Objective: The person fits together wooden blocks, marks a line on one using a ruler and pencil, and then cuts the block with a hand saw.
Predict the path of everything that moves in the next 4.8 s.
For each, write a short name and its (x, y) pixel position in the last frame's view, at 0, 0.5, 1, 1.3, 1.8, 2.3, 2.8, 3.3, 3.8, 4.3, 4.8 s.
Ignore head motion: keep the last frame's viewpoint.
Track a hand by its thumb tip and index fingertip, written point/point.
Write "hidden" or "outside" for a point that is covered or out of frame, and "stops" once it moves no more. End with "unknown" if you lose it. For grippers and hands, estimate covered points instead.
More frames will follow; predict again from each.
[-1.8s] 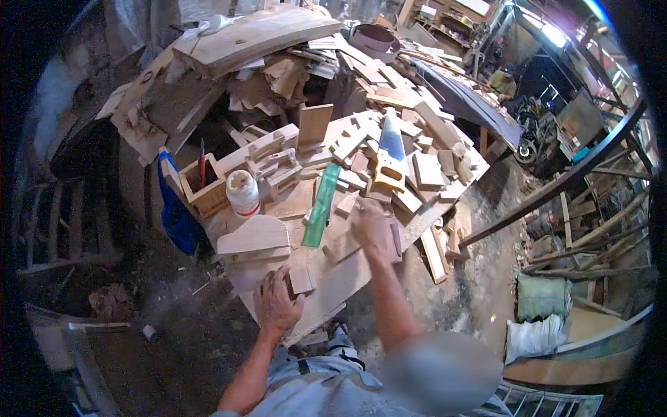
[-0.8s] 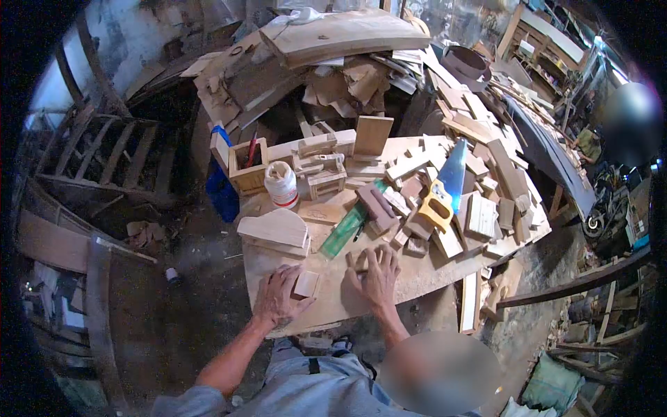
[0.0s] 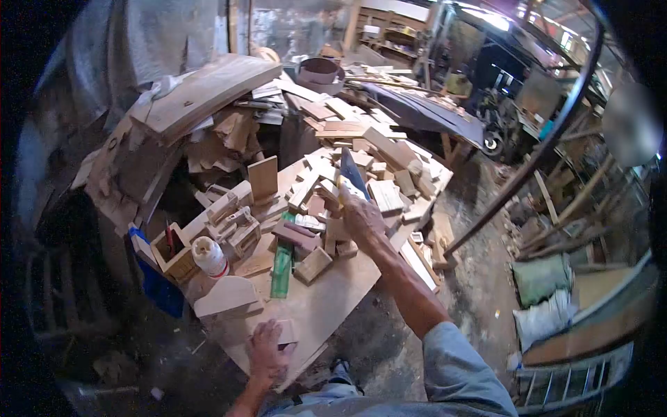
yellow-handled hand saw: (351, 179) (385, 400) outside outside (252, 415) (249, 412) stops
small square wooden block: (285, 333) (293, 355) (284, 367) (293, 363) (302, 356) stops
left hand: (294, 348)/(280, 329) (289, 364)/(292, 341) (286, 366)/(294, 351) (287, 367)/(295, 349) (295, 357)/(307, 342) stops
right hand: (347, 208)/(345, 185) outside outside outside outside outside outside outside outside outside outside

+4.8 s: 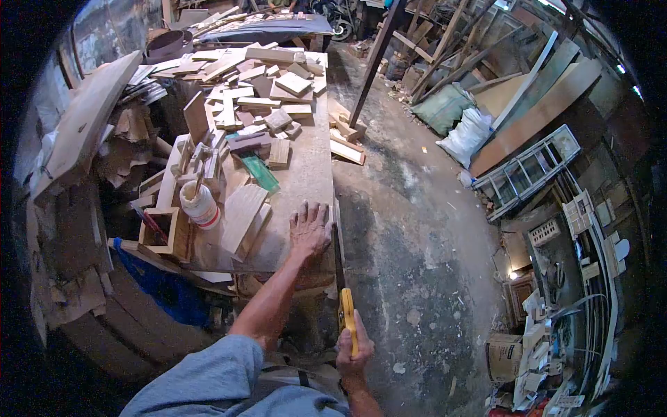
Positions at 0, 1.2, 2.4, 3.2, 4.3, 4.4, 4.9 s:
yellow-handled hand saw: (343, 289) (344, 270) (343, 284) (342, 256) (339, 245) (340, 247) (342, 278)
right hand: (347, 330)/(356, 311) (345, 307)/(353, 289) (344, 324)/(353, 306) (344, 286)/(356, 269) (340, 276)/(350, 258) (340, 286)/(350, 268) (344, 317)/(352, 300)

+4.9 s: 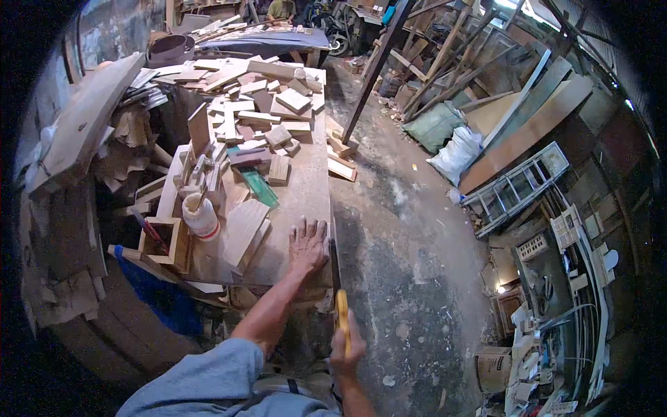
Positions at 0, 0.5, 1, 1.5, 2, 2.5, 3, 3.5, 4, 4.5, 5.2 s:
yellow-handled hand saw: (340, 292) (340, 294) (338, 267) (339, 268) (340, 293) (339, 261) (337, 260) (339, 293) (338, 277) (338, 262) (337, 265)
right hand: (341, 329)/(349, 313) (341, 327)/(346, 309) (340, 296)/(343, 277) (340, 301)/(343, 283) (341, 325)/(344, 308) (342, 289)/(344, 273) (341, 290)/(344, 273) (340, 325)/(341, 308) (340, 311)/(342, 294) (336, 291)/(339, 275) (339, 295)/(342, 278)

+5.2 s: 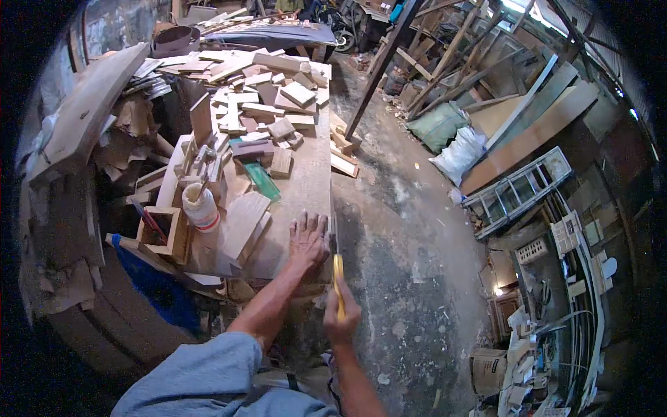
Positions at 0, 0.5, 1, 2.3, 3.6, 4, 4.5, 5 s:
yellow-handled hand saw: (338, 261) (338, 260) (339, 273) (347, 203) (344, 181) (344, 177) (346, 179) (351, 189)
small square wooden block: (328, 227) (328, 227) (329, 226) (330, 192) stops
left hand: (327, 235)/(323, 216) (326, 236)/(323, 217) (327, 234)/(323, 214) (324, 189)/(323, 183) stops
right hand: (338, 291)/(342, 274) (338, 290)/(343, 273) (336, 305)/(344, 289) (344, 237)/(355, 224) (343, 196)/(348, 188) (344, 193)/(349, 185) (347, 195)/(351, 189) (353, 207)/(355, 200)

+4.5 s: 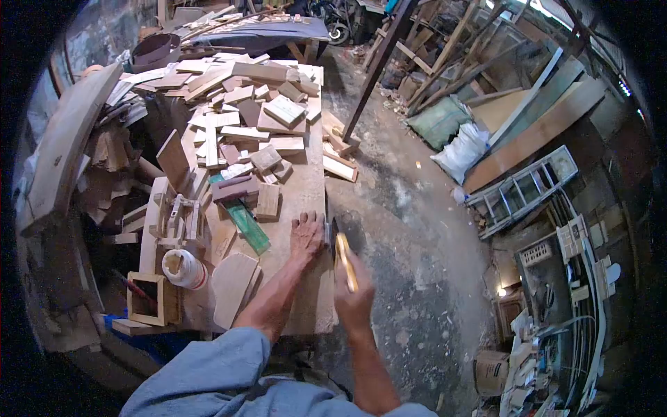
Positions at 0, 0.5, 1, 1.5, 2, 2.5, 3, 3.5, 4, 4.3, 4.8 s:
yellow-handled hand saw: (341, 243) (346, 260) (339, 242) (339, 246) (345, 260) (347, 258) (338, 231) (335, 221) (338, 227) (344, 253) (339, 240)
right hand: (342, 265)/(347, 252) (348, 287)/(351, 272) (341, 261)/(346, 250) (341, 265)/(345, 252) (352, 286)/(353, 273) (355, 270)/(355, 258) (345, 241)/(345, 232) (340, 230)/(344, 217) (342, 238)/(344, 229) (351, 267)/(355, 253) (345, 251)/(346, 240)

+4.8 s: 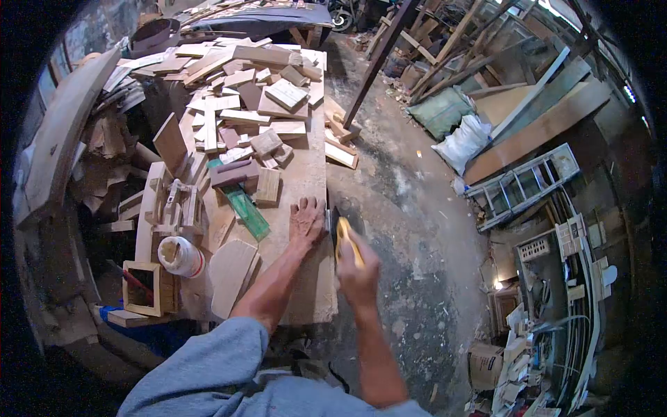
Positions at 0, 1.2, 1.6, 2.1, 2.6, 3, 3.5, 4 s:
yellow-handled hand saw: (342, 227) (356, 256) (359, 255) (352, 247) (342, 228) (371, 271) (397, 324) (401, 326)
small square wooden block: (326, 219) (326, 219) (327, 219) (326, 219) (327, 220) (326, 219) (324, 217) (316, 268)
left hand: (319, 216)/(318, 209) (318, 214)/(319, 206) (320, 217)/(319, 210) (320, 212)/(319, 204) (321, 215)/(320, 206) (319, 212)/(319, 207) (332, 233)/(323, 210) (304, 250)/(320, 250)
right hand: (348, 240)/(349, 228) (365, 275)/(361, 266) (371, 276)/(365, 268) (361, 258)/(359, 248) (346, 240)/(347, 233) (396, 291)/(390, 278) (412, 345)/(406, 332) (417, 346)/(411, 332)

